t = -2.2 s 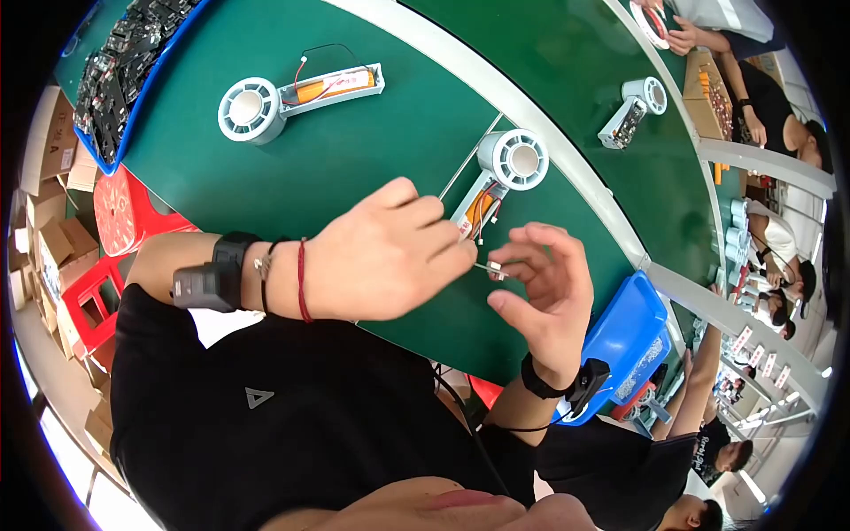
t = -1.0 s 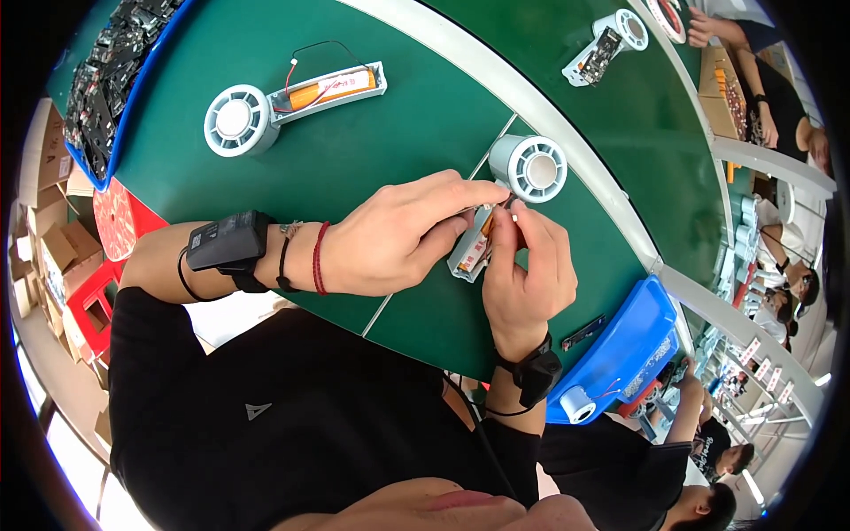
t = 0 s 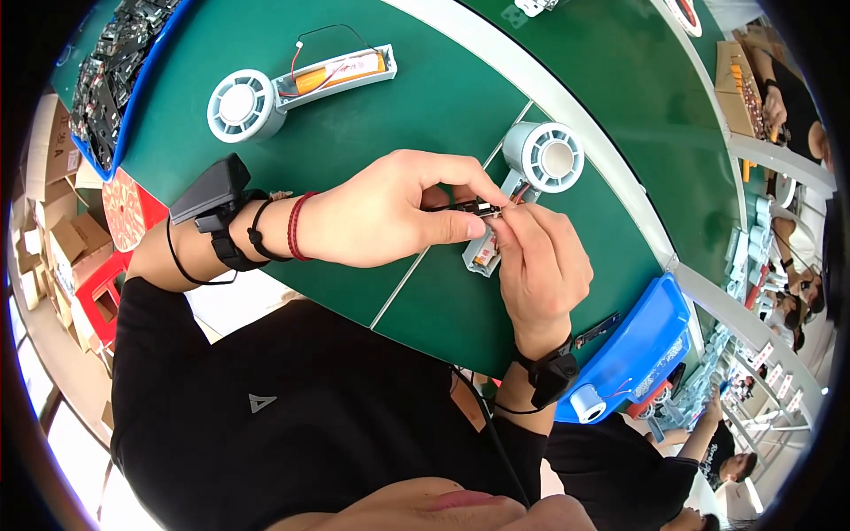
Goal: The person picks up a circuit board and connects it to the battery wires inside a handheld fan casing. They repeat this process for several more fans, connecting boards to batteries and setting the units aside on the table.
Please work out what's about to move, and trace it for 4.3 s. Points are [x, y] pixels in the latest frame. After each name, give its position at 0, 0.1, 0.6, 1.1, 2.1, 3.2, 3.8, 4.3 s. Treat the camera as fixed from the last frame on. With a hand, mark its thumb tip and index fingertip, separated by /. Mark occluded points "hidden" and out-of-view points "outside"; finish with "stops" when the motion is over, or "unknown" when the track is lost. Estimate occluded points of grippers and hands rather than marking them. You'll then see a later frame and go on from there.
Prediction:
narrow black circuit board: [465, 208] [460, 211] [463, 215] [483, 206] [472, 194] [488, 215] [475, 197] [495, 178]
left hand: [472, 234]/[500, 210] [465, 236]/[492, 215] [473, 241]/[507, 206] [467, 221]/[502, 189] [467, 224]/[507, 200] [474, 234]/[519, 215] [470, 215]/[516, 194] [494, 200]/[513, 174]
right hand: [495, 212]/[514, 203] [488, 215]/[509, 208] [501, 261]/[518, 243] [533, 207]/[550, 190] [515, 220]/[528, 228] [517, 225]/[530, 238] [510, 234]/[545, 224] [507, 214]/[505, 205]

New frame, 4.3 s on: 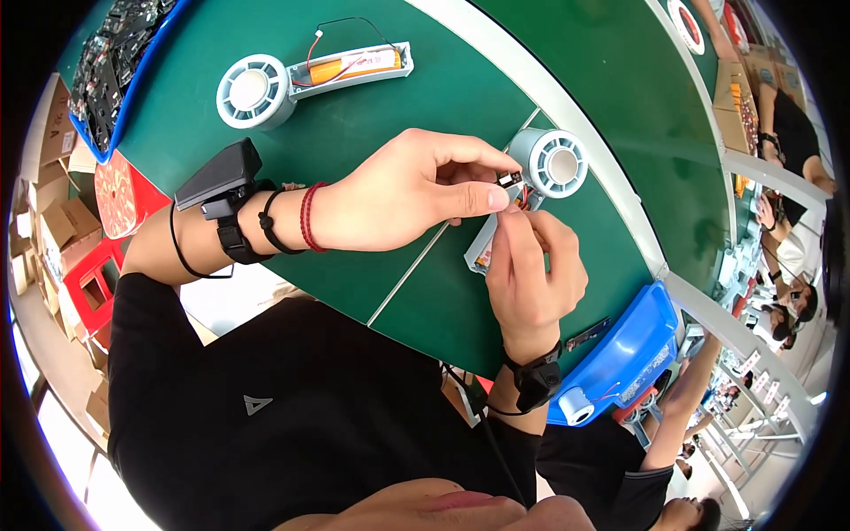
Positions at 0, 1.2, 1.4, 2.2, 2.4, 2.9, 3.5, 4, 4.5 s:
pale blue handheld fan casing with battery: [522, 196] [522, 196] [522, 196] [522, 196] [513, 212] [508, 222] [515, 233] [462, 192] [618, 36]
narrow black circuit board: [499, 179] [554, 233] [558, 248] [495, 265] [463, 229] [437, 286] [476, 323] [413, 247] [607, 72]
pale blue handheld fan casing with battery: [308, 78] [308, 78] [308, 78] [308, 78] [308, 78] [308, 78] [308, 78] [308, 78] [397, 57]
left hand: [500, 200]/[517, 177] [460, 224]/[516, 224] [461, 221]/[518, 225] [502, 230]/[514, 207] [496, 229]/[498, 208] [490, 224]/[498, 200] [514, 215]/[495, 202] [502, 172]/[487, 151] [382, 157]/[397, 148]
right hand: [508, 216]/[509, 206] [511, 238]/[538, 233] [511, 238]/[538, 235] [523, 215]/[531, 205] [525, 223]/[526, 208] [519, 235]/[524, 209] [523, 218]/[535, 214] [525, 203]/[545, 209] [651, 176]/[681, 168]

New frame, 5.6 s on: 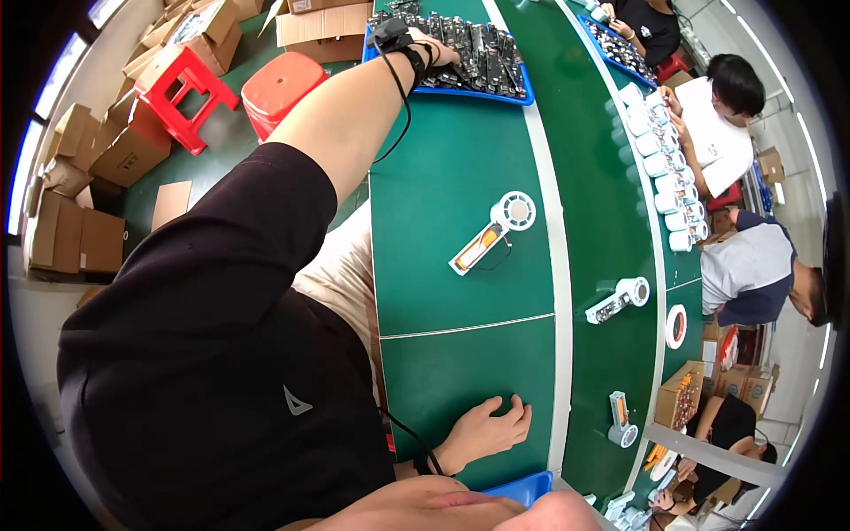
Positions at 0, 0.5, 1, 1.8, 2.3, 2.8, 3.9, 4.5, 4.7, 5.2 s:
handful of black circuit boards: hidden hidden [425, 55] [495, 408] [528, 378] [494, 390] [520, 360] stops
narrow black circuit board: hidden hidden hidden [505, 182] [497, 180] [489, 177] [467, 231] [454, 262] [436, 272] [415, 268]
pale blue plastic handle cover: hidden hidden [600, 433] [600, 433] [600, 433] [600, 433] [600, 433] [603, 394] [604, 382] [638, 384]
left hand: [463, 65]/[423, 34] [448, 65]/[409, 30] [450, 42]/[428, 42] [518, 421]/[548, 372] [509, 235]/[526, 219] [467, 175]/[475, 168] [473, 249]/[484, 241] [471, 255]/[480, 245] [465, 255]/[475, 247] [461, 259]/[466, 250]
right hand: [502, 405]/[514, 402] [498, 401]/[510, 399] [501, 401]/[511, 398] [517, 432]/[532, 428] [512, 406]/[535, 410] [518, 389]/[536, 388] [488, 248]/[495, 242] [611, 336]/[626, 344] [610, 369]/[625, 373] [625, 409]/[637, 411]

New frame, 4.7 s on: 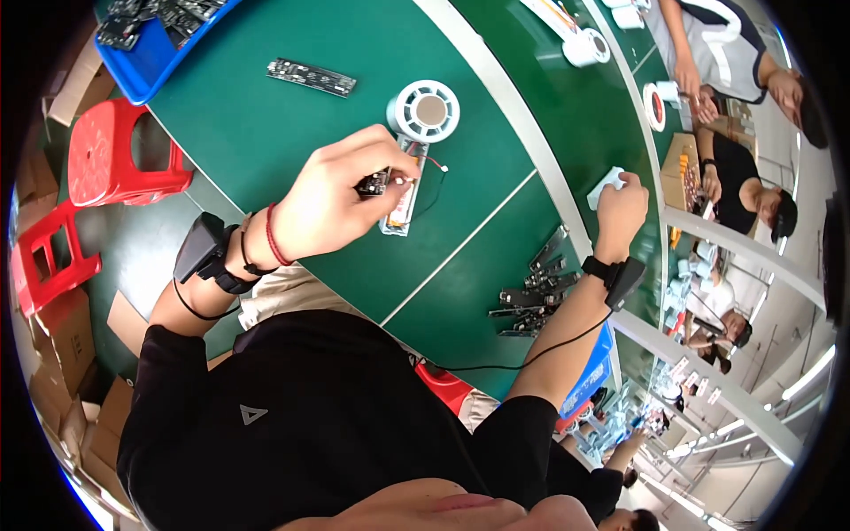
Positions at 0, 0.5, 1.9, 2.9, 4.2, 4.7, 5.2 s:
narrow black circuit board: [375, 183] [351, 190] [353, 175] [384, 179] [377, 180] [357, 166] [357, 165]
pale blue plastic handle cover: [604, 189] [640, 183] hidden hidden hidden hidden hidden
left hand: [405, 188]/[411, 175] [402, 193]/[402, 184] [333, 180]/[355, 155] [378, 182]/[413, 161] [378, 189]/[402, 162] [373, 175]/[375, 138] [374, 175]/[377, 137]
right hand: [610, 184]/[625, 180] [637, 212]/[649, 210] [405, 164]/[405, 157] [415, 173]/[424, 168] [416, 169]/[429, 157] [428, 192]/[434, 171] [408, 205]/[403, 192]

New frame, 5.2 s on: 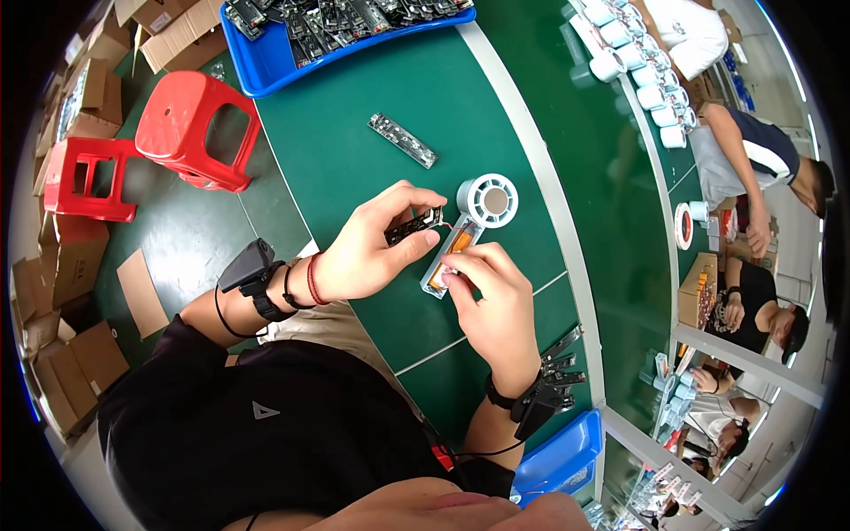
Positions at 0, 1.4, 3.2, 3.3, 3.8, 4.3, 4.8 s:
narrow black circuit board: [414, 226] [438, 232] [435, 231] [436, 233] [438, 232] [439, 238] [435, 229]
left hand: [427, 238]/[438, 206] [444, 250]/[469, 224] [438, 252]/[465, 232] [435, 253]/[464, 234] [431, 255]/[460, 245] [432, 256]/[464, 246] [433, 255]/[464, 251]
right hand: [449, 272]/[449, 259] [475, 242]/[481, 232] [464, 248]/[464, 239] [466, 247]/[464, 240] [462, 254]/[457, 250] [465, 255]/[459, 252] [456, 261]/[458, 253]

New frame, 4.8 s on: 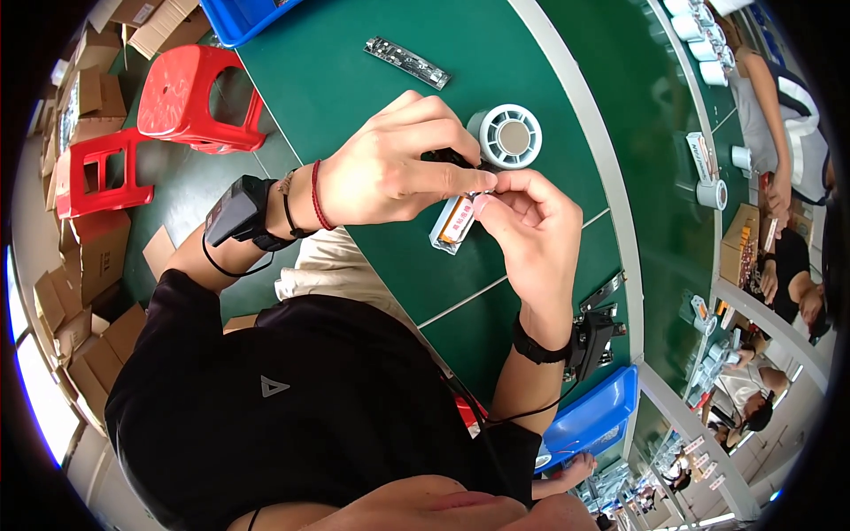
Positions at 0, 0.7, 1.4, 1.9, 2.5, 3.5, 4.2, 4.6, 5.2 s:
pale blue handheld fan casing with battery: [481, 179] [481, 179] [495, 200] [498, 190] [512, 173] [661, 70] [613, 15] stops
narrow black circuit board: [452, 159] [473, 169] [490, 189] [484, 190] [512, 181] [656, 112] [615, 36] stops
left hand: [452, 190]/[488, 183] [464, 180]/[481, 153] [471, 220]/[472, 192] [465, 209]/[474, 190] [495, 218]/[483, 202] unknown
right hand: [479, 195]/[482, 186] [471, 194]/[478, 177] [498, 217]/[500, 196] [493, 220]/[503, 194] [516, 200]/[519, 185] [643, 119]/[654, 134] unknown

